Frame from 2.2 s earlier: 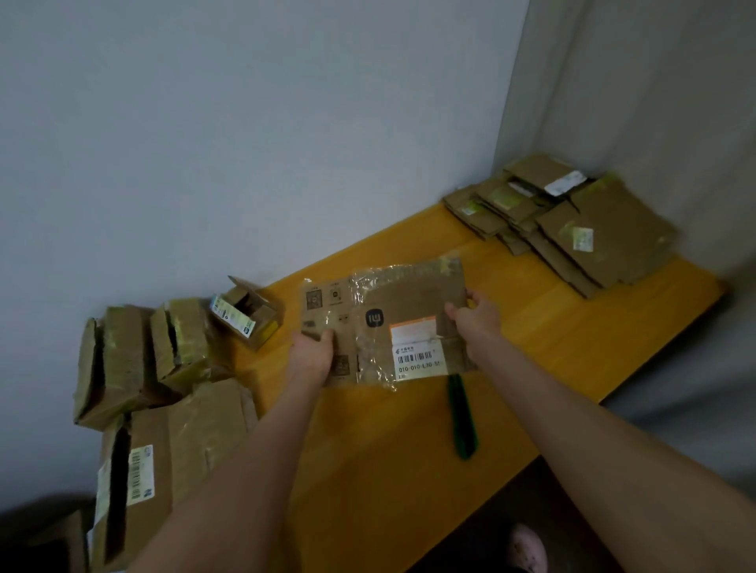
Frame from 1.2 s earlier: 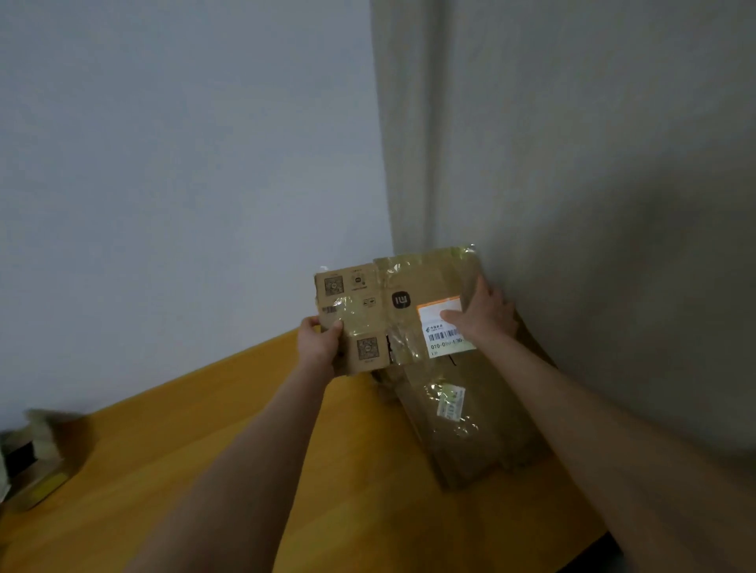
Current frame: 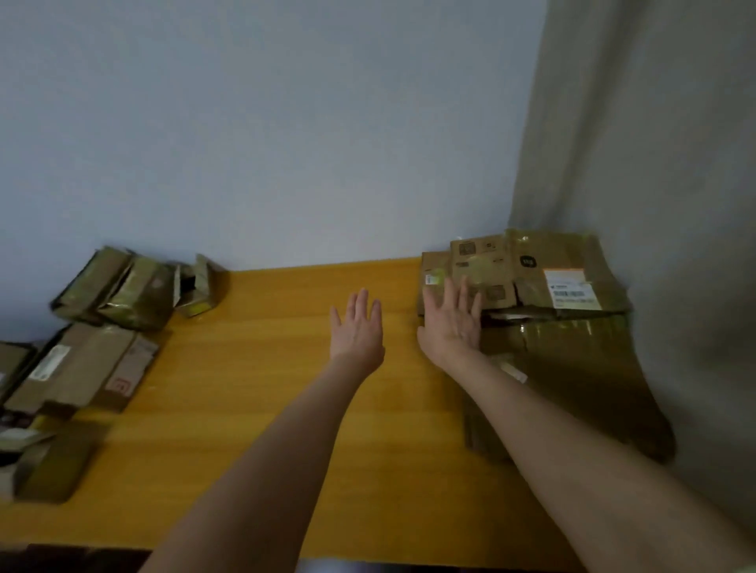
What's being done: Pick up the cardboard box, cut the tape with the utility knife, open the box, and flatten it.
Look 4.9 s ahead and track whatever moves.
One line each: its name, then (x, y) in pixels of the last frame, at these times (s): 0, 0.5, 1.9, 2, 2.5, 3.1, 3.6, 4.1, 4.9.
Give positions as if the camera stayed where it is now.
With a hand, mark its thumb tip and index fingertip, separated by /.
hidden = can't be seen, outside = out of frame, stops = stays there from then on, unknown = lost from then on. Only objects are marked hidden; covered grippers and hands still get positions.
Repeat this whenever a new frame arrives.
small taped cardboard box with red-stamped label: (125, 369) (125, 369) (172, 369) (180, 371) (196, 346) (223, 368) (220, 376) (204, 379) (195, 370)
green utility knife: (249, 452) (249, 452) (249, 452) (249, 452) (249, 452) (249, 452) (251, 455) (198, 423) (166, 417)
left hand: (377, 336)/(372, 292) (164, 401)/(164, 363) (104, 341)/(113, 317) (121, 344)/(128, 326) (124, 315)/(145, 319) (153, 391)/(179, 337) (191, 394)/(206, 339) (154, 410)/(187, 348) (142, 397)/(179, 342)
right hand: (425, 323)/(427, 279) (208, 382)/(212, 343) (132, 360)/(175, 334) (130, 364)/(175, 355) (176, 330)/(193, 345) (164, 382)/(209, 376) (227, 450)/(262, 433) (192, 409)/(214, 408) (157, 406)/(183, 376)

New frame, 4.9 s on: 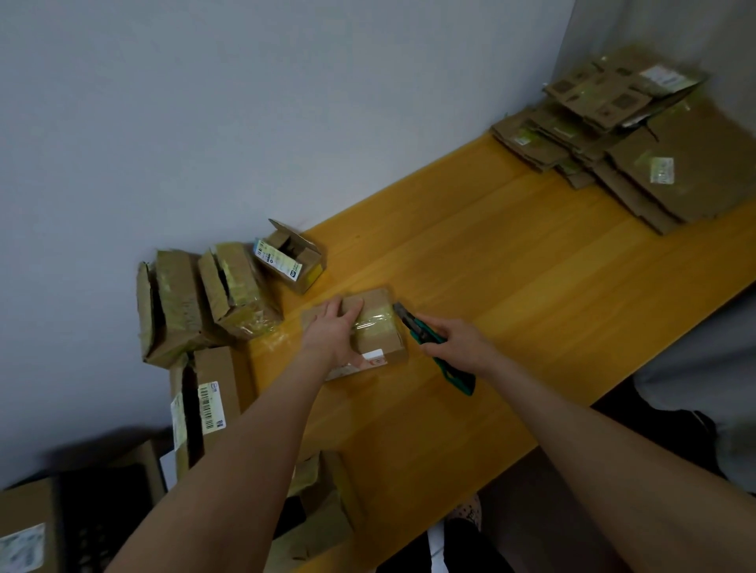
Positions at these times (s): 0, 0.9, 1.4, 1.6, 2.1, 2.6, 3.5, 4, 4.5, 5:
small taped cardboard box with red-stamped label: (356, 333) (357, 333) (368, 354) (369, 343) (364, 331) (365, 330) (349, 309) (356, 305) (354, 338) (352, 334)
green utility knife: (435, 348) (460, 339) (398, 321) (399, 309) (400, 319) (405, 339) (411, 367) (411, 318) (409, 308) (438, 337)
left hand: (365, 364)/(357, 295) (380, 353)/(345, 293) (362, 334)/(339, 327) (356, 326)/(337, 326) (350, 310)/(319, 306) (353, 311)/(336, 316) (336, 294)/(303, 286) (339, 300)/(304, 298) (362, 338)/(321, 280) (377, 360)/(367, 296)
right hand: (419, 344)/(413, 308) (443, 328)/(449, 314) (390, 311)/(395, 322) (392, 300)/(399, 307) (389, 300)/(397, 294) (398, 328)/(397, 291) (398, 360)/(393, 331) (408, 313)/(407, 321) (406, 312)/(409, 313) (430, 329)/(434, 324)

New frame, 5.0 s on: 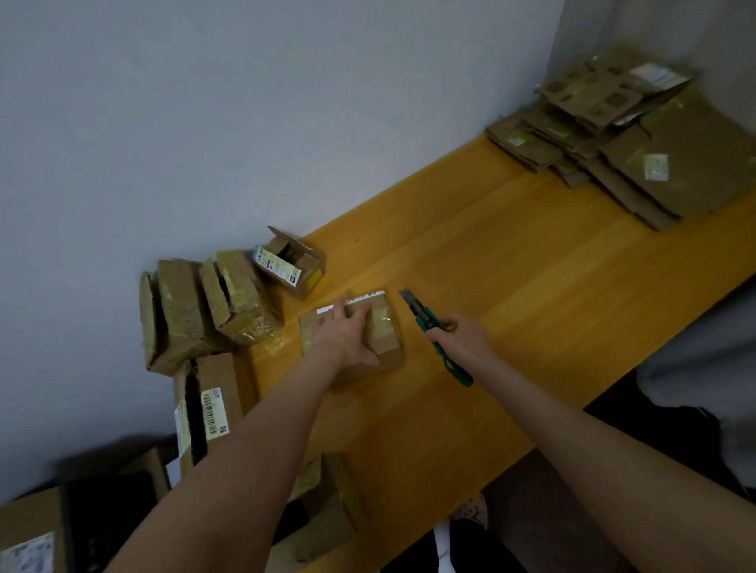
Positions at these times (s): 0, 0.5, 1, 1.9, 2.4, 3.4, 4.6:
small taped cardboard box with red-stamped label: (352, 337) (350, 335) (351, 335) (362, 349) (369, 348) (365, 312) (341, 333)
green utility knife: (437, 338) (437, 347) (449, 362) (423, 323) (423, 323) (423, 323) (417, 328)
left hand: (378, 362)/(366, 299) (379, 371)/(365, 299) (381, 371)/(365, 300) (379, 365)/(329, 313) (367, 349)/(334, 321) (344, 301)/(327, 273) (336, 331)/(339, 289)
right hand: (428, 330)/(433, 326) (427, 341)/(421, 315) (435, 360)/(424, 343) (367, 337)/(391, 349) (382, 344)/(396, 349) (388, 307)/(398, 315) (418, 338)/(419, 312)

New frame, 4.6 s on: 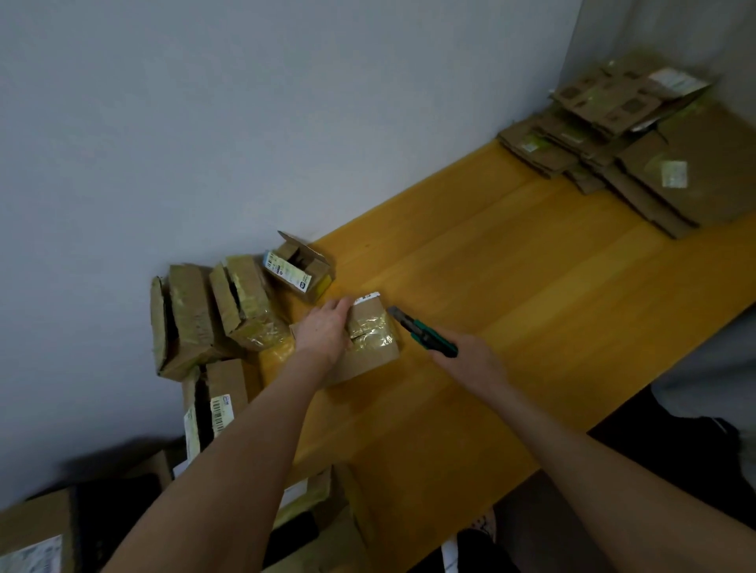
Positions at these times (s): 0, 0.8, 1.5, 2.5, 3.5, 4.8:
small taped cardboard box with red-stamped label: (352, 341) (358, 348) (379, 321) (400, 291) (367, 297) (404, 272)
green utility knife: (430, 338) (445, 340) hidden (437, 375) stops
left hand: (346, 339)/(350, 296) (355, 340)/(344, 300) (363, 304)/(334, 269) (363, 249)/(368, 275) (345, 240)/(342, 253) (350, 232)/(357, 244)
right hand: (430, 347)/(431, 321) (437, 347)/(444, 333) (371, 314)/(399, 295) (405, 291)/(451, 266) (424, 258)/(424, 277) (441, 262)/(442, 253)

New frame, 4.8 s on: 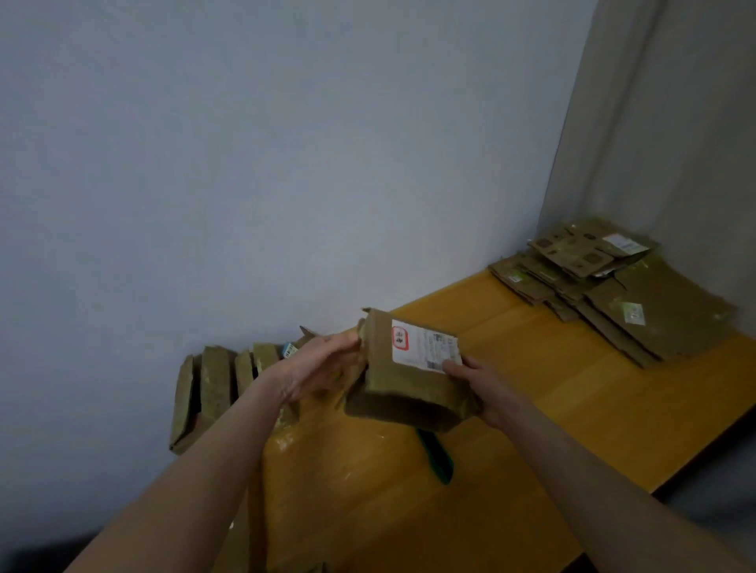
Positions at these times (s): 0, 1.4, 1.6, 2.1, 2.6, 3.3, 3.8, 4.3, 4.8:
small taped cardboard box with red-stamped label: (409, 371) (390, 376) (391, 374) (403, 386) (379, 373) (387, 454) (394, 464) (398, 468) (394, 456)
left hand: (372, 335)/(373, 345) (387, 385)/(343, 363) (364, 391)/(336, 363) (381, 410)/(401, 388) (338, 394)/(326, 392) (348, 442)/(324, 418) (386, 449)/(377, 419) (388, 450)/(377, 420) (349, 453)/(329, 431)
right hand: (439, 366)/(439, 359) (444, 373)/(441, 373) (443, 375)/(440, 375) (434, 334)/(431, 353) (405, 380)/(409, 381) (436, 429)/(438, 419) (389, 443)/(393, 412) (387, 443)/(391, 411) (429, 448)/(467, 423)

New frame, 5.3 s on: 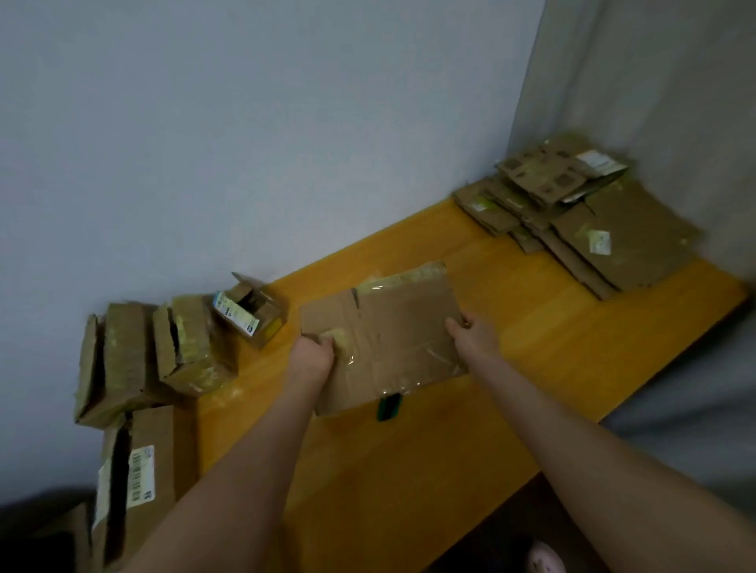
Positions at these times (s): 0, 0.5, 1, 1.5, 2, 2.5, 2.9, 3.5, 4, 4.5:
small taped cardboard box with red-stamped label: (383, 338) (532, 270) (548, 202) (461, 208) (474, 220) (469, 226) stops
open-flapped cardboard box with yellow tape and white label: outside outside outside outside outside outside outside outside outside (270, 501)
left hand: (326, 334)/(317, 346) (510, 263)/(489, 274) (526, 187)/(506, 196) (461, 216)/(436, 212) (479, 240)/(452, 223) (380, 306)/(353, 283) (296, 370)/(270, 348) (164, 455)/(148, 447) outside (205, 418)/(203, 419)
right hand: (448, 316)/(454, 313) (650, 238)/(647, 226) (654, 154)/(651, 147) (540, 165)/(529, 147) (515, 207)/(495, 185) (400, 273)/(384, 256) (317, 343)/(302, 319) (246, 425)/(245, 399) (254, 500)/(287, 498) (346, 415)/(358, 383)

